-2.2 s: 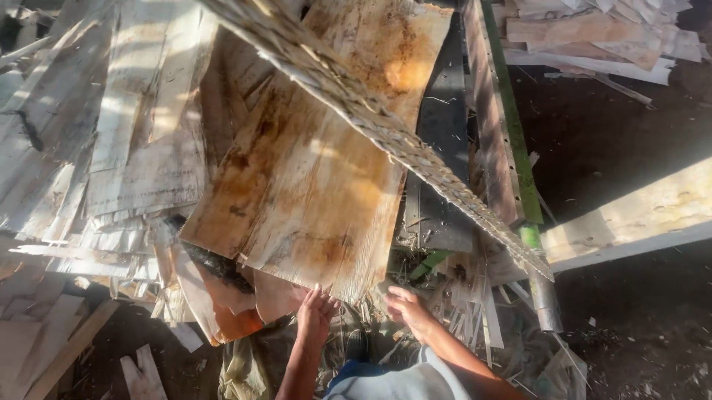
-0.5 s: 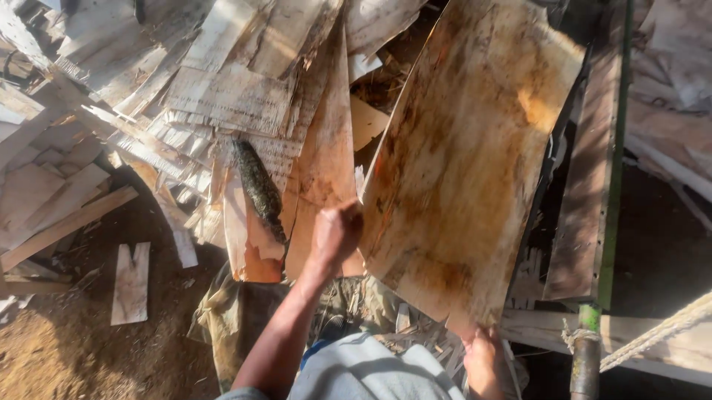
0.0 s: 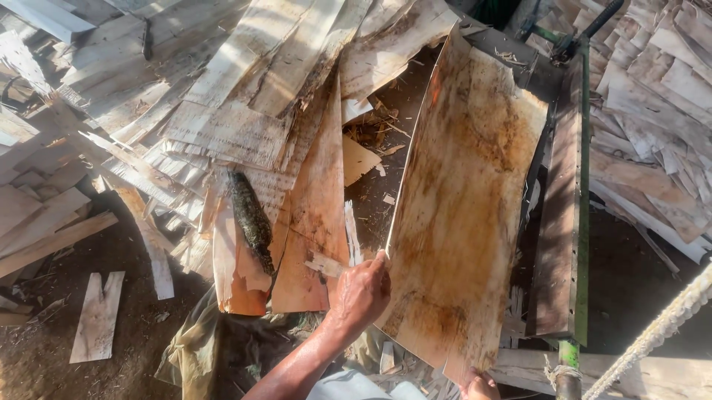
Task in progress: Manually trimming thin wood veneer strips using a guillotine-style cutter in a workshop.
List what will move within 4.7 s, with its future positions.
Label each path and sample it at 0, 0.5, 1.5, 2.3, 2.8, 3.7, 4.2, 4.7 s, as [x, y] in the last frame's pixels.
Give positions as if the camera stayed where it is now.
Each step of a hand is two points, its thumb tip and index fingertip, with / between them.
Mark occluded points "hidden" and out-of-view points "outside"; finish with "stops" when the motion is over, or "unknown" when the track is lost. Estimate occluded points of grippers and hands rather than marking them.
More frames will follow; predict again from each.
wide orange-stained veneer sheet: [462, 206] [453, 221] [456, 230] [472, 208] [472, 210] [456, 216] [455, 218] [468, 227]
green guillotine cutter blade with lever handle: [565, 206] [565, 206] [626, 250] [663, 253] [643, 264] [652, 273] outside outside
left hand: [383, 270]/[384, 255] [347, 250]/[343, 240] [322, 336]/[335, 331] [422, 327]/[422, 332] [416, 309]/[424, 318] [418, 296]/[421, 297] [403, 306]/[404, 305] [379, 336]/[380, 334]

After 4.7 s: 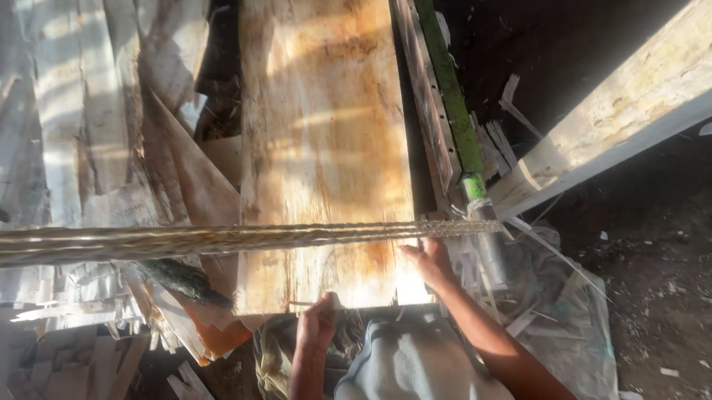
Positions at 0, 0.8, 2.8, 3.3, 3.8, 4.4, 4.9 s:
wide orange-stained veneer sheet: [328, 150] [294, 158] [240, 198] [99, 217] [257, 206] [259, 201] [263, 215]
left hand: [324, 296]/[325, 292] [307, 316]/[319, 316] [253, 266]/[247, 252] [141, 263]/[143, 260] [301, 267]/[291, 245] [284, 341]/[296, 339] [296, 340]/[302, 336]
right hand: [400, 246]/[404, 237] [357, 261]/[355, 230] unknown

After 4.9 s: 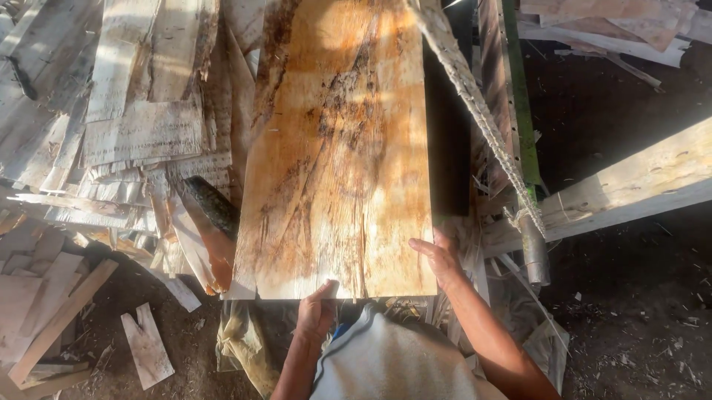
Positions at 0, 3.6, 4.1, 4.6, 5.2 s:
wide orange-stained veneer sheet: [339, 150] [342, 169] [348, 176] [341, 210] [392, 172]
right hand: [410, 242]/[426, 226] [427, 148]/[440, 137] [426, 155]/[438, 146] [421, 216]/[439, 204] [469, 280]/[465, 270]

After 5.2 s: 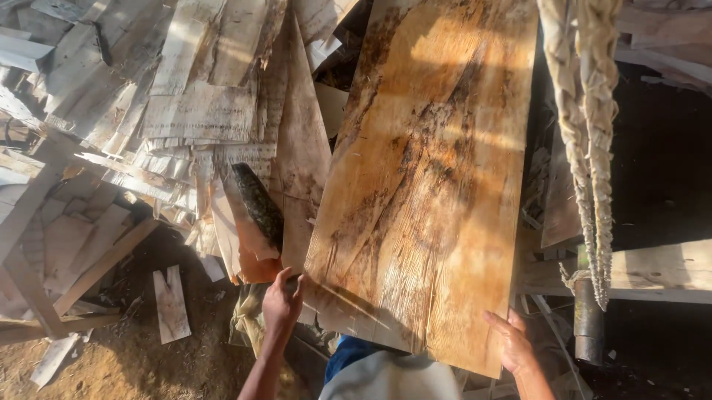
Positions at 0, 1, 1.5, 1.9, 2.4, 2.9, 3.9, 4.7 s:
wide orange-stained veneer sheet: [428, 178] [443, 179] [382, 148] [261, 141] outside stops
left hand: [303, 278]/[287, 270] [346, 261]/[348, 234] [278, 294]/[278, 265] [132, 300]/[128, 273] outside [201, 282]/[202, 273] [208, 231]/[217, 227] unknown
right hand: [487, 314]/[486, 300] [479, 346]/[487, 331] unknown

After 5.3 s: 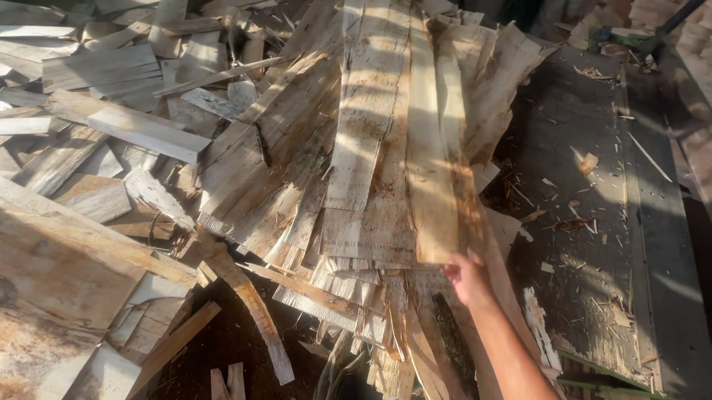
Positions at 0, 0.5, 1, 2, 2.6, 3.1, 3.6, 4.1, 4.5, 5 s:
green guillotine cutter blade with lever handle: [690, 128] [690, 128] [690, 128] [690, 128] [690, 128] [690, 128] outside outside outside outside
narrow split veneer strip with bark edge: [442, 150] [491, 235] [528, 315] [619, 362] outside outside [695, 307] outside [703, 310] [537, 313]
long pale veneer strip: [365, 111] [350, 166] stops
right hand: [447, 255]/[454, 249] [514, 378]/[513, 353] outside outside outside outside outside outside outside outside

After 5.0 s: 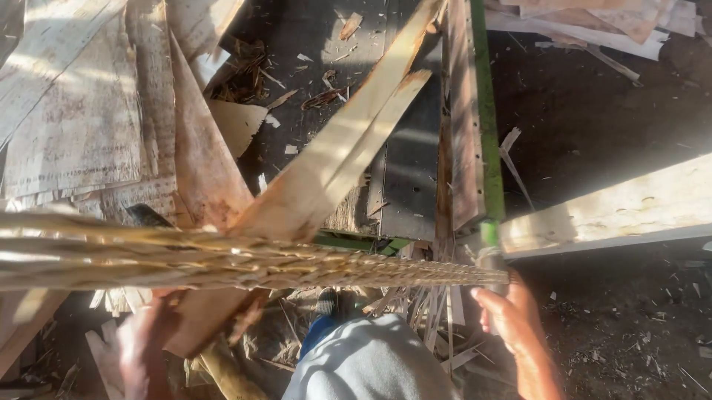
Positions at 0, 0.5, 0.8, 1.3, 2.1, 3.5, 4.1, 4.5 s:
green guillotine cutter blade with lever handle: [474, 122] [476, 116] [476, 116] [472, 116] [478, 117] [474, 139] [478, 120] [479, 119]
narrow split veneer strip with bark edge: [311, 183] [306, 176] [279, 209] [251, 234] [232, 236] [356, 190] [364, 173] [291, 173]
left hand: [183, 313]/[180, 289] [279, 253]/[296, 248] [271, 248]/[279, 251] [220, 276]/[231, 273] [188, 251]/[179, 230] [321, 271]/[329, 252] [320, 258]/[320, 247] [152, 268]/[158, 239]
right hand: [474, 292]/[485, 274] [476, 292]/[483, 280] [475, 291]/[481, 277] [474, 290]/[480, 277] [478, 278]/[484, 267] [355, 220]/[350, 216] [489, 294]/[470, 283] [477, 287]/[480, 277]

